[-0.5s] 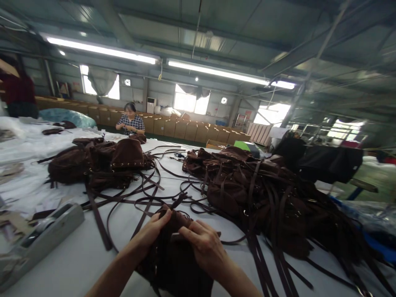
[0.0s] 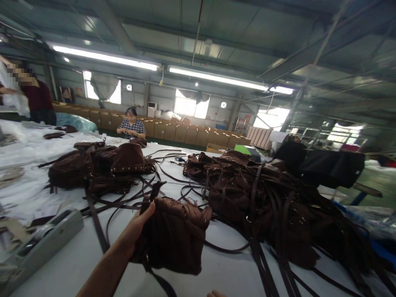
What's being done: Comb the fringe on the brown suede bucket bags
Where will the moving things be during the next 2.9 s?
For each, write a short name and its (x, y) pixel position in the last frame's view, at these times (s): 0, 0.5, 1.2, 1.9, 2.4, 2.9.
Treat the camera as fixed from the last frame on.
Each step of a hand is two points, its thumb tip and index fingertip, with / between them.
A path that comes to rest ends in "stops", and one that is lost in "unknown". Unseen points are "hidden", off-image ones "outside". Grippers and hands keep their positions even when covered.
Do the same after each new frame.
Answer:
brown suede fringed bucket bag: (174, 235) (177, 254) (176, 283) (186, 275) (157, 208) (176, 238)
small comb brush: (202, 260) (219, 273) (183, 287) outside (228, 287) (209, 251)
left hand: (156, 205)/(161, 205) (160, 223)/(163, 221) (181, 228)/(184, 232) (178, 224)/(181, 228) (159, 206)/(155, 200) (160, 202)/(165, 200)

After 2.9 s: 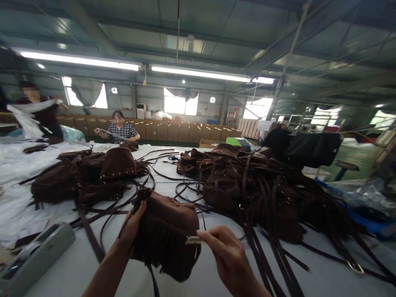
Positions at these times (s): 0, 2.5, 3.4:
brown suede fringed bucket bag: (167, 233) (171, 256) (177, 262)
small comb brush: (194, 240) (188, 259) (206, 246)
left hand: (148, 201)/(154, 199) (159, 220)/(158, 219) (173, 260)/(178, 249)
right hand: (211, 242)/(197, 231) (198, 265)/(190, 255) (218, 265)/(212, 246)

